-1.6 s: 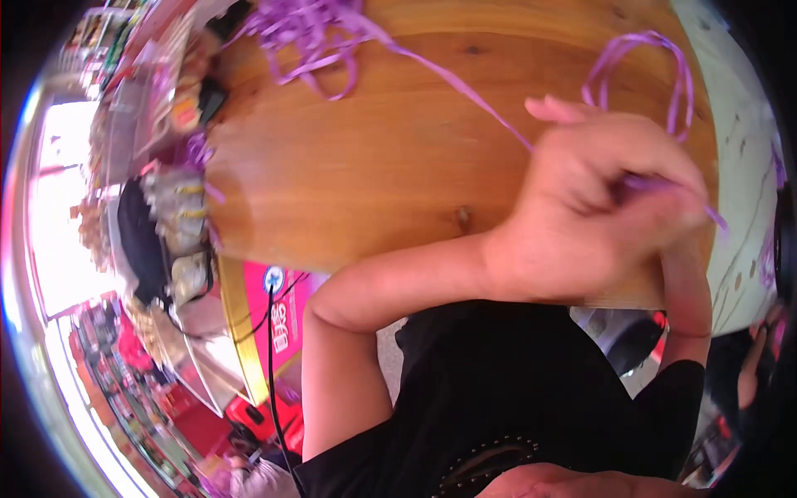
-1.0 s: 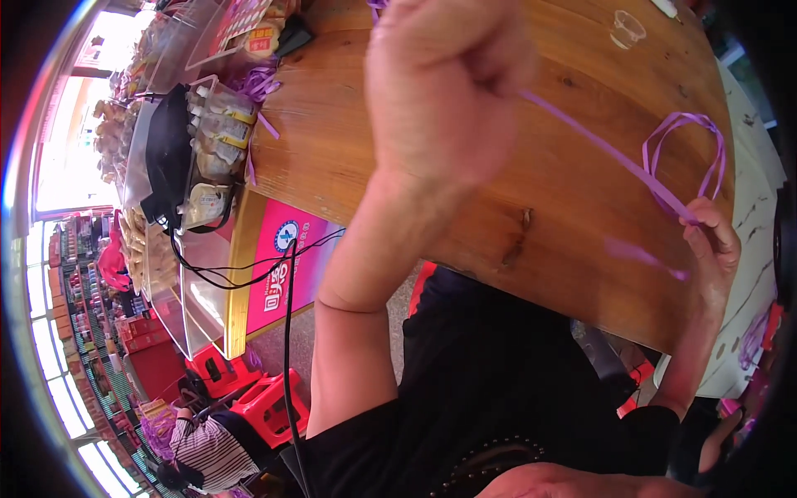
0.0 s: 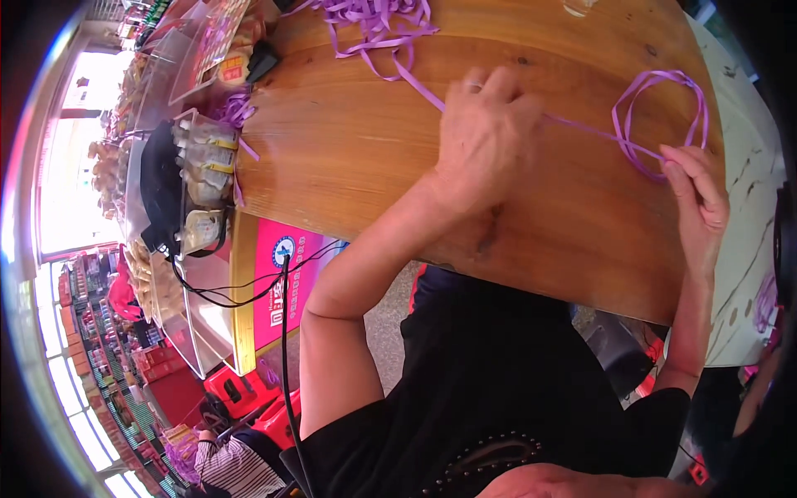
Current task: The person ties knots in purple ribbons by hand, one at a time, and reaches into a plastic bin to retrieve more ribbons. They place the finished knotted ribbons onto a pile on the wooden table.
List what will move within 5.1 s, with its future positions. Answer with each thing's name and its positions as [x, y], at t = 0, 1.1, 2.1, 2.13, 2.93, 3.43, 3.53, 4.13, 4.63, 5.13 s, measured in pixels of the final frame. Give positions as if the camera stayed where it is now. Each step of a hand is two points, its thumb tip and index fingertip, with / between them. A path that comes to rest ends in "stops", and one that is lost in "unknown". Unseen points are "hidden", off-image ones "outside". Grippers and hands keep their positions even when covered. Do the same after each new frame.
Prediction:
purple ribbon with clasp: [567, 122] [567, 162] [592, 146] [593, 146] [580, 164] [618, 133] [619, 133] [605, 175] [595, 180] [590, 182]
left hand: [521, 117]/[530, 105] [591, 121]/[591, 124] [593, 135]/[596, 140] [594, 136]/[597, 140] [600, 134]/[600, 125] [606, 149]/[612, 137] [609, 155]/[614, 142] [611, 159]/[617, 148] [601, 158]/[605, 147] [604, 149]/[606, 141]
right hand: [673, 167]/[669, 149] [623, 157]/[622, 125] [635, 173]/[637, 131] [634, 175]/[635, 132] [616, 180]/[611, 165] [629, 171]/[627, 138] [632, 170]/[632, 131] [622, 167]/[620, 133] [631, 170]/[627, 143] [631, 176]/[644, 153]

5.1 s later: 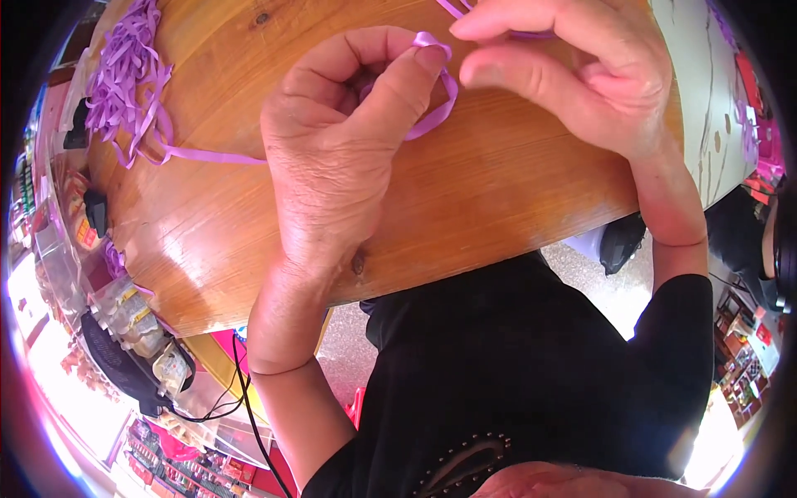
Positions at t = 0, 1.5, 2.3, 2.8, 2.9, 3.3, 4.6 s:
purple ribbon with clasp: [432, 118] [426, 73] [433, 110] [421, 26] [436, 30] [378, 47] [281, 90]
left hand: [422, 54]/[425, 36] [448, 78]/[454, 42] [417, 77]/[419, 41] [420, 73]/[416, 26] [419, 78]/[414, 29] [374, 87]/[371, 63] [161, 243]/[144, 238]
right hand: [490, 76]/[492, 20] [512, 54]/[499, 24] [451, 46]/[442, 34] [537, 22]/outside outside unknown

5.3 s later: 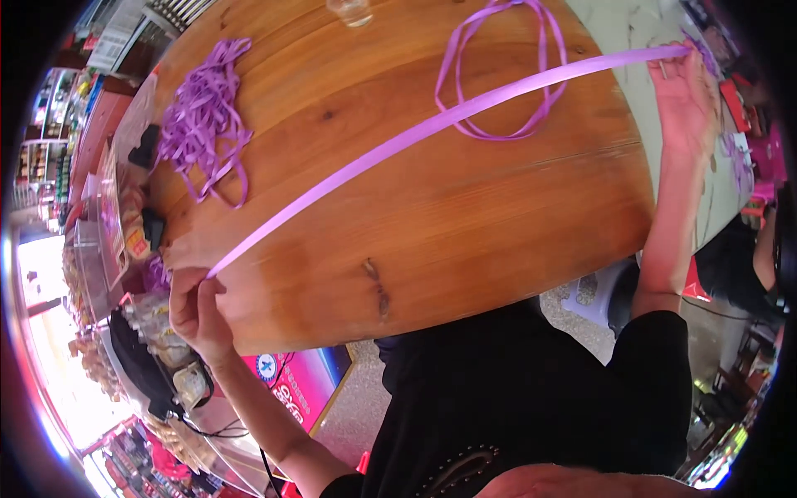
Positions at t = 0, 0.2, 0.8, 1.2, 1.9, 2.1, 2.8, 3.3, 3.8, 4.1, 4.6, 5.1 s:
purple ribbon with clasp: [430, 127] [477, 111] [462, 126] [502, 186] [515, 187] [507, 182] [498, 166] [500, 169] [498, 175] [500, 189] [501, 195] [502, 204]
left hand: [209, 281]/[208, 276] [194, 287]/[197, 280] [136, 280]/[146, 284] [346, 138]/[371, 144] [458, 173]/[464, 156] [467, 174]/[472, 157] [478, 175]/[480, 157] [482, 180]/[484, 158] [477, 185]/[482, 167] [491, 199]/[488, 176] [486, 207]/[477, 180] [498, 220]/[487, 194]
right hand: [696, 63]/[685, 43] [706, 73]/[694, 52] [653, 64]/[646, 31] [614, 86]/[616, 55] [526, 149]/[509, 111] [519, 155]/[502, 124] [511, 164]/[499, 150] [532, 183]/[519, 159] [517, 183]/[504, 165] [517, 187]/[503, 170] [523, 204]/[510, 183] [521, 212]/[512, 195]

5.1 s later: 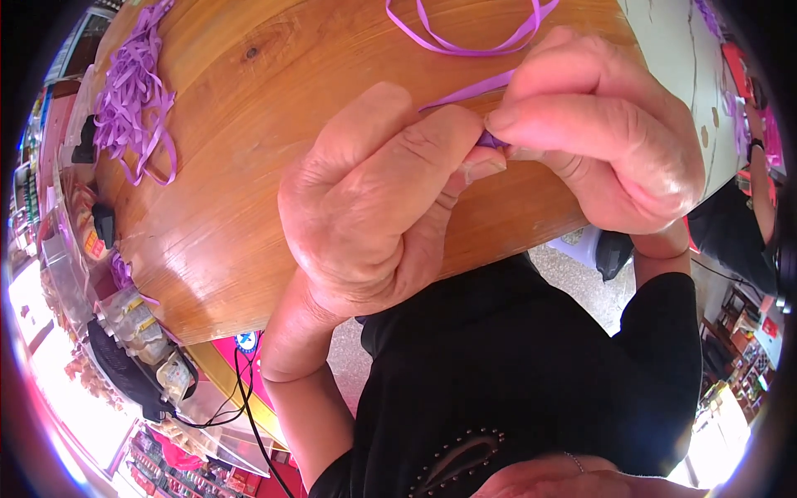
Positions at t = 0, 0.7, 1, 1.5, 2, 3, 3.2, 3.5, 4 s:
purple ribbon with clasp: [488, 137] [502, 102] [493, 114] [480, 116] [486, 125] [491, 125] [475, 41] outside outside
left hand: [480, 160]/[462, 123] [485, 134]/[484, 100] [484, 142]/[473, 110] [471, 141]/[463, 99] [471, 139]/[460, 110] [446, 99]/[399, 12] [354, 60]/outside [323, 49]/[291, 6] [180, 75]/[160, 93]
right hand: [517, 150]/[505, 123] [516, 133]/[498, 69] [512, 150]/[471, 54] [504, 141]/[489, 80] [499, 167]/[489, 94] [501, 48]/[487, 71] outside unknown

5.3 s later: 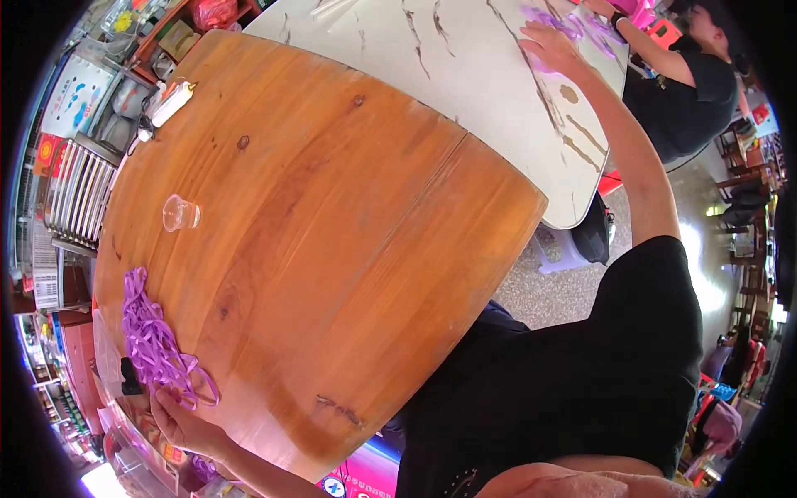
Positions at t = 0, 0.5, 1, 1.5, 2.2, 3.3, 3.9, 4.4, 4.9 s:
purple ribbon with clasp: hidden [248, 319] [255, 360] [274, 330] [247, 375] [242, 382] stops
left hand: [159, 395]/[151, 385] [271, 342]/[267, 326] [239, 405]/[235, 400] [233, 369]/[196, 362] [268, 324]/[246, 313] [285, 323]/[281, 314] [281, 318]/[272, 316] [295, 314]/[284, 312] [291, 323]/[282, 310]
right hand: [522, 43]/[521, 34] [345, 249]/[289, 230] [296, 293]/[284, 292] [299, 280]/[284, 286] [319, 275]/[301, 281] [317, 295]/[282, 299] [306, 322]/[290, 326] [304, 305]/[266, 307] [299, 316]/[277, 317]

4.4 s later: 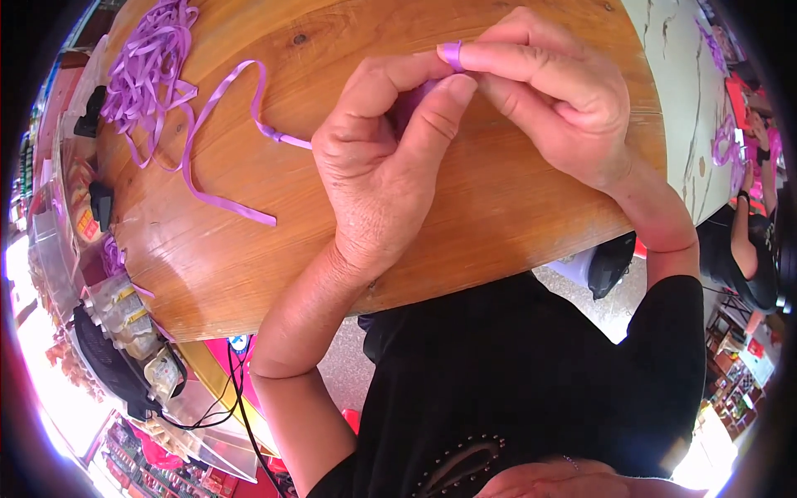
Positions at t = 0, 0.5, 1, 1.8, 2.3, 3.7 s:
purple ribbon with clasp: [270, 132] [286, 129] [291, 127] [307, 122] [312, 116] [314, 116]
left hand: [461, 87]/[454, 71] [454, 91]/[460, 65] [447, 87]/[445, 69] [464, 91]/[463, 66] [447, 77]/[454, 55] [454, 109]/[454, 83]
right hand: [497, 86]/[466, 38] [493, 89]/[477, 61] [505, 105]/[481, 64] [502, 79]/[490, 71] [500, 77]/[492, 70] [512, 75]/[507, 58]

